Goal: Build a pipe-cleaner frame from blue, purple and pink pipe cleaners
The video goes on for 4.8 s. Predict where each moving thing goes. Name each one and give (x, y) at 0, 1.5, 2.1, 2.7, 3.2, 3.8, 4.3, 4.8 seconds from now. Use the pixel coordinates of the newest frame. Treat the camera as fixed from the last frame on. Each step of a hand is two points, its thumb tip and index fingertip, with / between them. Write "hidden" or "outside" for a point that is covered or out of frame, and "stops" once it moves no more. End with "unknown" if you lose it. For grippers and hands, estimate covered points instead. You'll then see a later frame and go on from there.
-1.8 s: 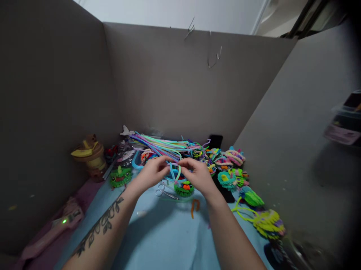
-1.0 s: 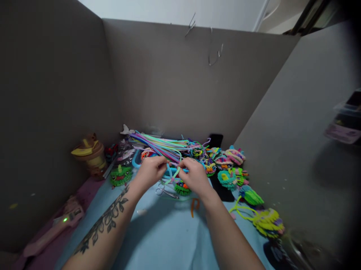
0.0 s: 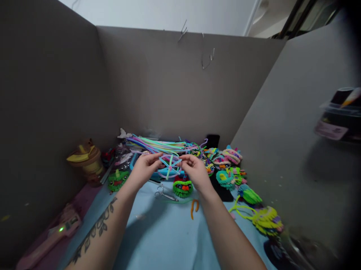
pastel pipe-cleaner frame: (170, 167) (168, 176) (166, 178) (165, 179) (159, 172) (155, 210) (160, 205) (157, 208)
left hand: (164, 163)/(165, 156) (164, 166)/(167, 163) (164, 164)/(164, 164) (165, 164)/(165, 162) (150, 171)/(150, 164) (151, 200)/(157, 194) (152, 204)/(149, 196) (151, 203)/(149, 202)
right hand: (181, 164)/(179, 160) (178, 169)/(175, 171) (176, 165)/(173, 166) (173, 168)/(172, 170) (169, 173)/(167, 171) (164, 199)/(165, 202) (169, 198)/(170, 200) (166, 201)/(168, 202)

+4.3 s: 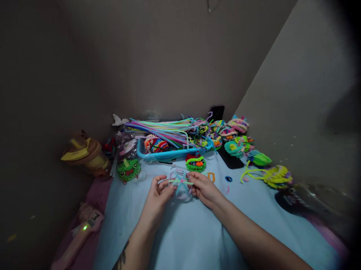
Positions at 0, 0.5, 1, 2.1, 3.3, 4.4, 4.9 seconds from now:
pastel pipe-cleaner frame: (181, 184) (179, 187) (174, 181) (177, 188) (180, 202) (173, 199) (171, 198)
left hand: (175, 185)/(167, 178) (173, 184)/(169, 184) (175, 185)/(174, 193) (179, 187)/(181, 191) (178, 191)/(177, 199) (169, 186)/(171, 192) (167, 184)/(167, 190)
right hand: (188, 176)/(188, 177) (186, 179)/(186, 179) (182, 193)/(180, 190) (182, 194)/(180, 201) (191, 190)/(177, 182) (192, 198)/(186, 195) unknown

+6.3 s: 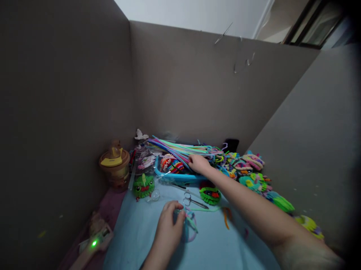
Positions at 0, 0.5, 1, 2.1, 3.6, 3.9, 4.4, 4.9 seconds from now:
pastel pipe-cleaner frame: (188, 224) (189, 225) (191, 223) (191, 223) (204, 225) (205, 222) (201, 211) (203, 213)
long pink pipe cleaner: hidden hidden hidden (197, 197) (240, 226) stops
bundle of blue, purple and pink pipe cleaners in clear wrap: (173, 152) (175, 157) (172, 180) (177, 158) stops
left hand: (182, 211)/(184, 210) (184, 209)/(185, 209) (180, 197)/(182, 188) (204, 193)/(200, 196) (197, 229)/(200, 226) (194, 214)/(194, 212) (198, 219)/(199, 222) (200, 223)/(201, 228)
right hand: (190, 161)/(190, 162) (200, 173)/(197, 173) (205, 186)/(202, 185) (224, 220)/(221, 226) (210, 218)/(205, 211) (212, 218)/(210, 220) (206, 223)/(206, 219) (207, 224)/(208, 229)

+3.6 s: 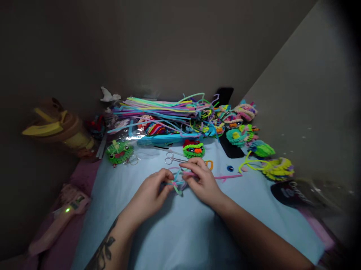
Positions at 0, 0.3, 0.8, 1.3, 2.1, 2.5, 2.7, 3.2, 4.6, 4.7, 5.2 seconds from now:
pastel pipe-cleaner frame: (178, 181) (178, 180) (176, 170) (178, 172) (175, 172) (179, 178) (178, 180) (173, 177) (177, 166) stops
long pink pipe cleaner: (214, 178) (216, 178) (214, 178) (214, 178) (214, 178) (223, 176) (225, 178) (219, 176) (217, 177) (218, 177) (216, 170)
left hand: (171, 186)/(174, 183) (166, 175)/(167, 173) (171, 178)/(173, 180) (174, 181)/(175, 185) (173, 181)/(174, 184) (166, 175)/(168, 178) (165, 173)/(166, 178) (159, 167)/(157, 160) (176, 183)/(180, 187) (176, 182)/(179, 180) (168, 177)/(172, 173)
right hand: (186, 174)/(181, 169) (187, 174)/(184, 177) (180, 180)/(180, 177) (182, 180)/(182, 184) (181, 179)/(183, 183) (193, 164)/(189, 162) (190, 167)/(187, 164) (185, 179)/(184, 182) (185, 174)/(183, 180) (186, 173)/(185, 179) (193, 177)/(185, 178)

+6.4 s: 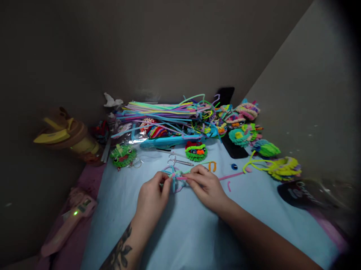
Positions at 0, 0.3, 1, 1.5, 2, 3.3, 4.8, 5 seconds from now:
left hand: (170, 179)/(169, 183) (169, 180)/(169, 179) (173, 181)/(175, 180) (171, 178)/(173, 184) (175, 182)/(177, 186) (171, 182)/(174, 184) (174, 185)/(175, 185) (174, 187)/(172, 189)
right hand: (189, 178)/(182, 178) (185, 179)/(182, 179) (184, 183)/(179, 179) (185, 182)/(178, 176) (182, 180)/(179, 177) (190, 180)/(185, 182) (187, 181)/(185, 184) (186, 181)/(184, 184)

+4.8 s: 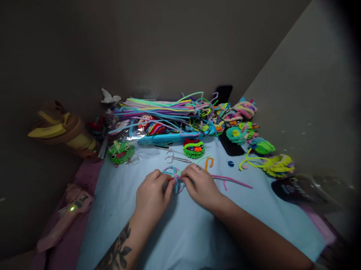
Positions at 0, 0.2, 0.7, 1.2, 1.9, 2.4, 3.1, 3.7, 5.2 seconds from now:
pastel pipe-cleaner frame: (174, 179) (172, 177) (169, 170) (167, 169) (174, 172) (175, 171) (169, 168) (170, 168) (167, 170)
long pink pipe cleaner: (215, 177) (213, 179) (210, 179) (210, 181) (214, 180) (215, 177) (218, 179) (213, 181) (214, 184)
left hand: (172, 181)/(172, 181) (171, 183)/(170, 185) (169, 176)/(170, 179) (170, 179)/(169, 180) (172, 178)/(171, 168) (173, 180)/(175, 174) (170, 177)/(172, 172) (172, 179)/(176, 174) (169, 176)/(169, 171)
right hand: (185, 177)/(182, 180) (184, 177)/(181, 180) (180, 176)/(177, 179) (176, 177)/(174, 178) (178, 182)/(176, 179) (178, 181)/(181, 179) (182, 174)/(181, 174) (179, 178)/(177, 179) (180, 179)/(178, 178)

